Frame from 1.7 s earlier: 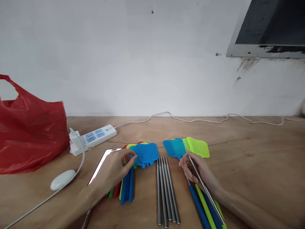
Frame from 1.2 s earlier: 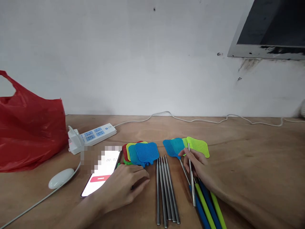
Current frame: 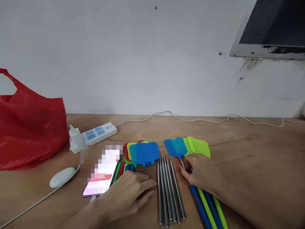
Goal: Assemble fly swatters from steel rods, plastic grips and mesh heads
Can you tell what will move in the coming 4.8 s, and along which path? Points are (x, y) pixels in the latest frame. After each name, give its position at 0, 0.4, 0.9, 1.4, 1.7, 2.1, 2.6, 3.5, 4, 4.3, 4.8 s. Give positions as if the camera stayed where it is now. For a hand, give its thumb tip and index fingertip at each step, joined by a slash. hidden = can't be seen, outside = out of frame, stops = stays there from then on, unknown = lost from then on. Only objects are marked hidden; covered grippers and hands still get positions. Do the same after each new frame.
blue mesh swatter head: (175, 147) (175, 140) (193, 132) (200, 141) (197, 143) (197, 152) (208, 141) (201, 155) (202, 158) (212, 144) (204, 138)
steel telescopic rod: (183, 167) (187, 170) (188, 159) (175, 163) (173, 165) (168, 176) (170, 166) (170, 171) (171, 176) (176, 167) (180, 177)
blue plastic grip: (200, 207) (201, 206) (183, 191) (157, 180) (153, 184) (149, 191) (140, 187) (147, 185) (150, 189) (145, 190) (137, 170)
left hand: (151, 191)/(156, 192) (151, 191)/(157, 193) (152, 188)/(155, 191) (158, 182)/(151, 194) (157, 187)/(147, 193) (163, 187)/(157, 196) (152, 185)/(148, 195) (158, 183)/(157, 192) (162, 187)/(161, 200) (157, 180)/(143, 203) (142, 164)/(142, 158)
right hand: (183, 166)/(191, 171) (182, 162)/(190, 168) (188, 147)/(186, 155) (183, 154)/(175, 156) (183, 154)/(180, 157) (178, 167)/(176, 168) (191, 150)/(191, 152) (184, 155)/(175, 163) (176, 168)/(172, 174) (193, 152)/(191, 158) (187, 150)/(186, 161)

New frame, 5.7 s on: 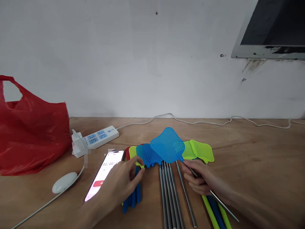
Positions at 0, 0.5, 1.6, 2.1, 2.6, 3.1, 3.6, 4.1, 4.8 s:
blue mesh swatter head: (168, 145) (152, 170) (160, 156) (148, 154) stops
steel telescopic rod: (211, 191) (210, 199) (206, 188) (205, 180) (190, 176) (169, 176) (170, 181) (169, 181) (185, 179)
left hand: (143, 168)/(143, 168) (135, 164)/(149, 161) (150, 160)/(148, 151) (144, 152)/(141, 157) (149, 163)/(147, 171) (156, 184)/(150, 196) (145, 196)/(141, 210) (152, 190)/(148, 201) (161, 188)/(159, 196)
right hand: (182, 159)/(190, 174) (178, 180)/(194, 197) (182, 158)/(171, 161) (187, 148)/(187, 161) (190, 147)/(190, 159) (176, 167)/(177, 171) (192, 167)/(192, 168) (190, 171)/(188, 173) (196, 153)/(193, 160)

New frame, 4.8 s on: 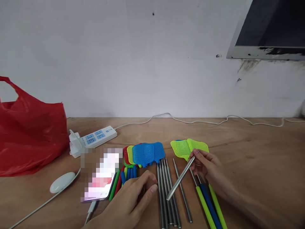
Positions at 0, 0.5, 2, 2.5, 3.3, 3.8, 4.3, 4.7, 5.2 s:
steel telescopic rod: (182, 177) (179, 193) stops
lime green mesh swatter head: (181, 148) (181, 148) (195, 138) (199, 147) (217, 142) (215, 147) (198, 156) (201, 153) (200, 134)
steel telescopic rod: (193, 177) (193, 177) (175, 166) (169, 168) (174, 167) (174, 169) (168, 172) (172, 173) (187, 173)
lime green plastic grip: (205, 207) (205, 207) (156, 197) (148, 188) (138, 191) (140, 189) (149, 186) (160, 184) (140, 178)
left hand: (158, 186)/(156, 194) (157, 186)/(151, 198) (157, 190)/(159, 188) (155, 188)/(153, 195) (148, 191)/(148, 199) (149, 189)/(149, 199) (157, 183)/(152, 198) (164, 181)/(156, 198) (142, 166)/(142, 161)
right hand: (192, 152)/(189, 158) (167, 159)/(169, 160) (183, 155)/(176, 158) (179, 159)/(177, 159) (200, 149)/(197, 151) (196, 148)/(192, 155) (180, 158)/(173, 165) (181, 161)/(178, 166) (189, 146)/(190, 154)

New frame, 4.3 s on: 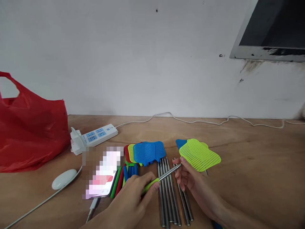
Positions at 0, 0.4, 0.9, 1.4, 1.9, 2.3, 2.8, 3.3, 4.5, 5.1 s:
lime green mesh swatter head: (200, 156) (202, 153) (201, 135) (180, 139) (160, 162) (155, 172) (141, 157) (154, 185) (145, 152) (145, 152)
steel telescopic rod: (170, 172) (174, 172) (188, 173) (207, 186) (208, 196) (199, 203) (207, 199) (203, 193) (203, 183) (191, 184)
lime green plastic grip: (151, 185) (161, 183) (141, 177) (134, 186) stops
left hand: (158, 182)/(153, 196) (165, 181)/(157, 196) (143, 164)/(143, 160) (136, 167)/(135, 160) (139, 162)/(144, 146) (146, 166)/(139, 177) (138, 152)/(138, 157) (149, 169)/(149, 161) (138, 158)/(142, 154) (149, 178)/(152, 183)
right hand: (181, 158)/(174, 164) (183, 160)/(179, 165) (191, 146)/(191, 154) (186, 150)/(191, 164) (181, 175)/(191, 188) (174, 186)/(187, 199) (177, 174)/(185, 189) (179, 173)/(171, 180) (192, 149)/(189, 162) (182, 165)/(178, 167)

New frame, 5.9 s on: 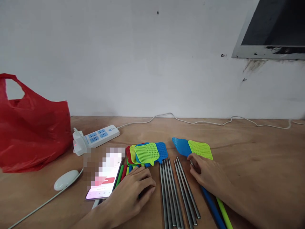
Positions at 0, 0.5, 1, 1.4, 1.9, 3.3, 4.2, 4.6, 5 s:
blue mesh swatter head: (182, 146) (187, 138) (205, 142) (207, 151) (209, 159) (209, 156) (217, 149) (233, 140) (217, 140)
steel telescopic rod: (194, 167) (200, 167) (189, 163) (182, 171) (181, 180) (184, 168) hidden (223, 161) (214, 178)
blue plastic grip: (213, 207) (214, 205) (167, 187) (162, 187) (157, 196) (152, 180) (172, 193) (164, 202) (143, 180)
left hand: (153, 187)/(155, 194) (152, 186)/(156, 193) (156, 180)/(159, 189) (162, 191)/(162, 188) (170, 191)/(165, 200) (154, 180)/(153, 186) (179, 184)/(166, 203) (174, 185)/(162, 209) (156, 169)/(159, 158)
right hand: (193, 165)/(189, 163) (192, 155)/(191, 155) (191, 156)/(189, 155) (189, 163)/(186, 164) (188, 172)/(183, 171) (194, 157)/(184, 160) (194, 160)/(189, 168) (210, 147)/(207, 152) (199, 152)/(197, 161)

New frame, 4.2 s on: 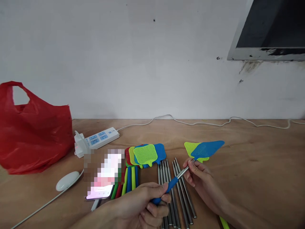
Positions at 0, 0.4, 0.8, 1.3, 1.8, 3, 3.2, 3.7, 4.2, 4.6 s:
blue mesh swatter head: (207, 149) (222, 141) (208, 141) (201, 142) (187, 138) (156, 175) (154, 176) (152, 182) (156, 190) (161, 168)
steel telescopic rod: (183, 171) (193, 161) (187, 174) (184, 183) (205, 191) (203, 206) (208, 206) (207, 194) (205, 197) (206, 193)
blue plastic grip: (164, 191) (157, 200) (138, 180) (142, 177) (143, 188) stops
left hand: (173, 184)/(162, 203) (168, 184)/(157, 208) (152, 170)/(156, 159) (146, 165)/(142, 162) (140, 166)/(139, 166) (146, 167)/(143, 175) (148, 164)/(147, 167) (149, 165)/(150, 171) (152, 171)/(152, 173) (151, 168)/(149, 158)
right hand: (188, 161)/(185, 168) (204, 148)/(202, 153) (194, 153)/(192, 162) (188, 157)/(188, 167) (189, 156)/(195, 173) (176, 187)/(191, 205) (177, 187)/(193, 206) (182, 166)/(177, 176) (181, 178)/(170, 182) (183, 171)/(171, 169)

